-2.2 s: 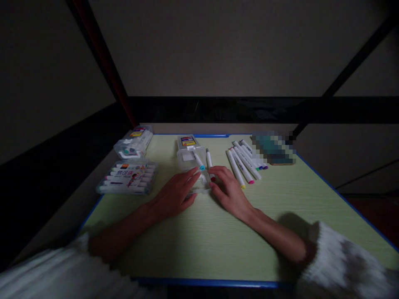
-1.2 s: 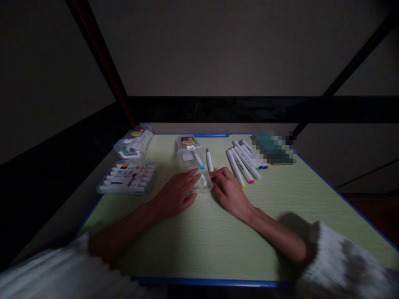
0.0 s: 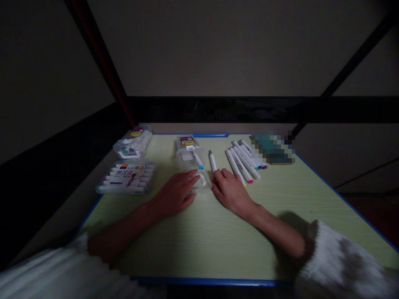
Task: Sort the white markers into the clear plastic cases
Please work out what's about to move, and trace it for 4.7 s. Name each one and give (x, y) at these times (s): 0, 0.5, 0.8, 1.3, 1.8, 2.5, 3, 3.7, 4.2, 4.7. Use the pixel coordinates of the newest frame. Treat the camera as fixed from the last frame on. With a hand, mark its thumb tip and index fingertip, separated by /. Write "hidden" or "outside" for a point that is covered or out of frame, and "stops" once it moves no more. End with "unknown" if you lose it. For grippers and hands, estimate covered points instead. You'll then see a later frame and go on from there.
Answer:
white marker with red cap: (214, 166) (213, 169) (215, 166) (217, 160) (215, 157) (207, 158) (194, 167) stops
left hand: (193, 193)/(201, 178) (194, 193)/(200, 179) (194, 194)/(200, 179) (194, 194)/(195, 190) (194, 194)/(192, 195) (193, 190)/(199, 169) (193, 190)/(200, 169) (193, 190)/(200, 170) (192, 188)/(200, 168) (191, 188)/(198, 167)
right hand: (213, 183)/(213, 183) (216, 182)/(214, 181) (218, 178)/(213, 177) (217, 175)/(211, 174) (217, 177)/(210, 179) (213, 184)/(206, 184) (209, 191)/(200, 190) (212, 190)/(201, 190) (207, 195)/(198, 191) (210, 195)/(201, 193)

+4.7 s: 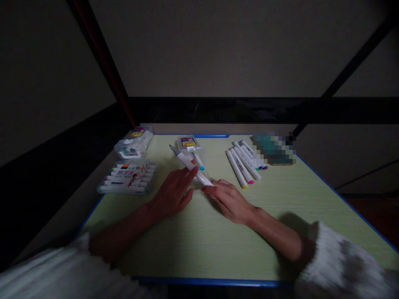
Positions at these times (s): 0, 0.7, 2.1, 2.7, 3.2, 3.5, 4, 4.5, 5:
white marker with red cap: (194, 169) (195, 170) (200, 183) (201, 178) (201, 176) (200, 171) (199, 168) (198, 166) (196, 164)
left hand: (192, 188)/(198, 168) (191, 187)/(199, 167) (193, 193)/(206, 182) (194, 192)/(203, 184) (193, 192)/(203, 182) (193, 192)/(203, 180) (195, 191)/(203, 175) (196, 191)/(202, 172) (196, 191)/(199, 170)
right hand: (211, 195)/(201, 193) (207, 196)/(199, 190) (202, 216)/(199, 205) (204, 207)/(200, 196) (206, 202)/(200, 194) (206, 197)/(201, 186) (204, 196)/(198, 182) (207, 192)/(202, 177) (205, 193)/(199, 171)

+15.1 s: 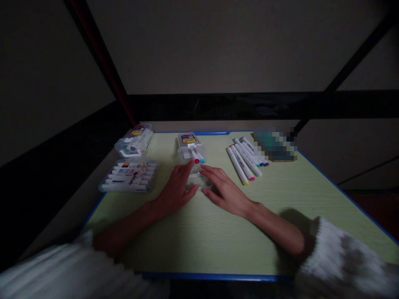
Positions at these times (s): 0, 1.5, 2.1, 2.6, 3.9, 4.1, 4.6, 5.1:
white marker with yellow cap: (236, 165) (236, 165) (236, 165) (237, 161) (235, 153) (234, 151) (243, 135) (227, 145)
right hand: (205, 190)/(198, 174) (235, 168)/(238, 172) (244, 163)/(250, 167) (235, 167)/(245, 172) (236, 164)/(240, 173) (236, 163)/(241, 171) (249, 150)/(250, 157) (238, 156)/(240, 158)

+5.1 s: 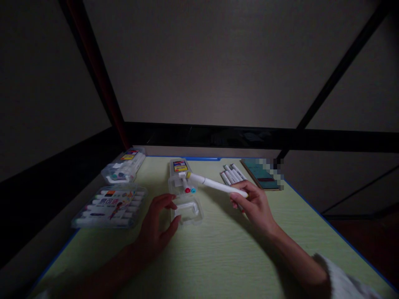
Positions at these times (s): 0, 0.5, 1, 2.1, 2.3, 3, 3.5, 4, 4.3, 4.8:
white marker with yellow cap: (218, 186) (208, 203) (210, 204) stops
left hand: (175, 213)/(175, 200) (174, 216)/(180, 202) (177, 215)/(180, 211) (182, 222)/(183, 214) (182, 222)/(183, 214) (179, 218)/(180, 212) stops
right hand: (229, 193)/(231, 193) (219, 206)/(222, 202) (221, 204)/(222, 197) (213, 206)/(209, 203) (215, 204)/(210, 201) (222, 199)/(216, 199) (224, 202)/(216, 195) (223, 201)/(218, 198) (223, 202)/(217, 196) (222, 202)/(218, 200)

